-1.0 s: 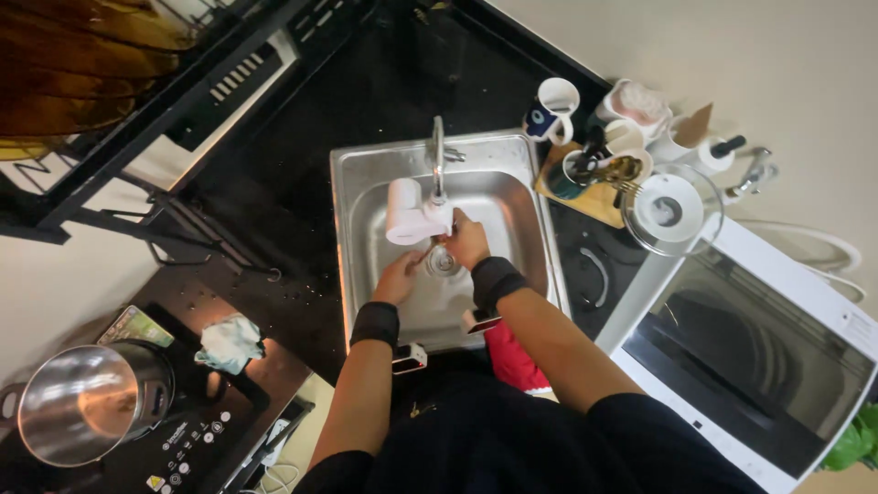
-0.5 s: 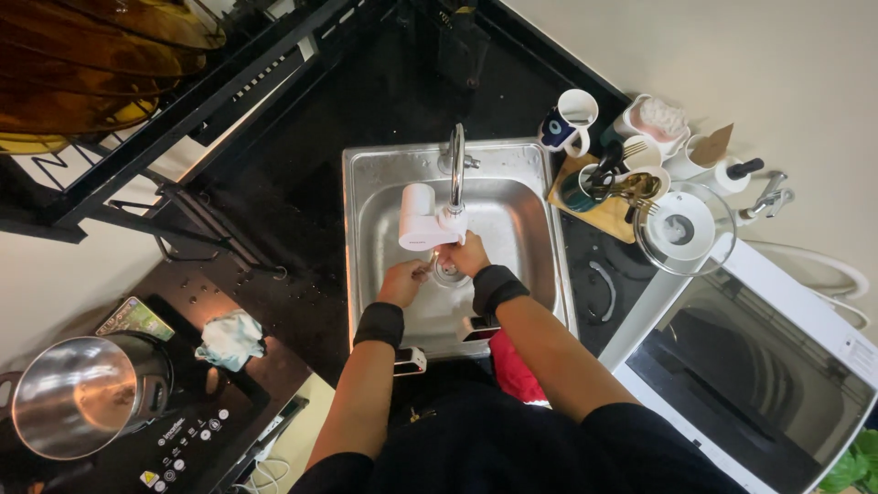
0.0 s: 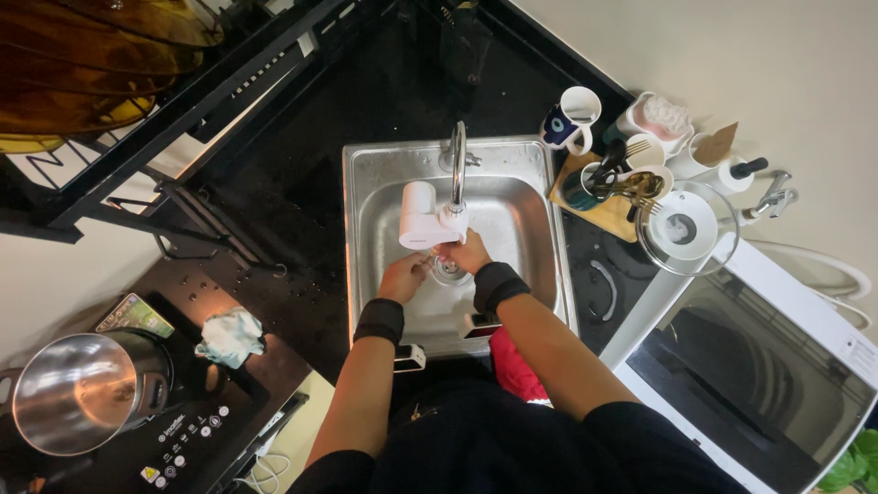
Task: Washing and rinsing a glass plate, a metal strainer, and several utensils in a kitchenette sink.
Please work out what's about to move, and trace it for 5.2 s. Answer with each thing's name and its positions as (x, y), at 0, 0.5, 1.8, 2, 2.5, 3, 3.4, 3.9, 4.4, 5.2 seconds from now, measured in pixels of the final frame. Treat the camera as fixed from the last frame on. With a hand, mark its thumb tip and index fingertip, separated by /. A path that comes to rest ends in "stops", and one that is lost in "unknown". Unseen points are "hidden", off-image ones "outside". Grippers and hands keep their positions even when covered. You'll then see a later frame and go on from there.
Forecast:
gold spoon: (431, 257) (431, 260) (437, 265) (424, 267) (427, 269) (424, 269) (407, 268) (424, 267) (473, 252) (407, 278)
left hand: (427, 264)/(429, 264) (431, 268)/(427, 271) (426, 272)/(426, 268) (409, 275)/(410, 272) (413, 271)/(409, 270) (395, 282)/(407, 271) (390, 278)/(391, 273) (405, 279)/(414, 269) (436, 262)/(437, 257) (388, 293)/(392, 291)
right hand: (441, 246)/(436, 242) (439, 240)/(440, 246) (457, 255)/(453, 248) (441, 258)/(443, 249) (440, 258)/(440, 259) (441, 258)/(442, 251) (434, 261)/(425, 255) (441, 255)/(440, 256) (492, 236)/(486, 240) (450, 249)/(442, 250)

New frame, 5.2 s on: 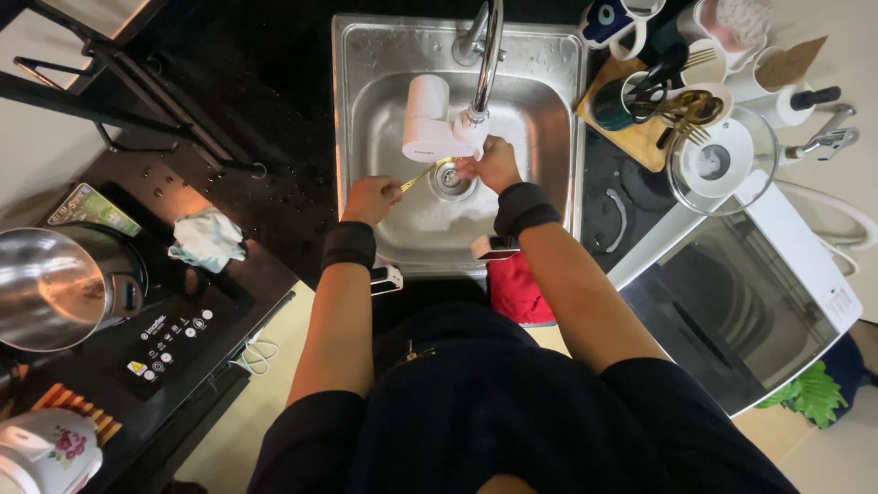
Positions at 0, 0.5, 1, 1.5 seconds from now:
gold spoon: (418, 176) (422, 179) (488, 162) (508, 155)
left hand: (396, 191)/(400, 190) (402, 199)/(404, 198) (457, 171)/(454, 168) (470, 169)/(477, 165)
right hand: (472, 146)/(461, 146) (447, 162)/(446, 149) (504, 157)/(504, 145) (547, 142)/(536, 123)

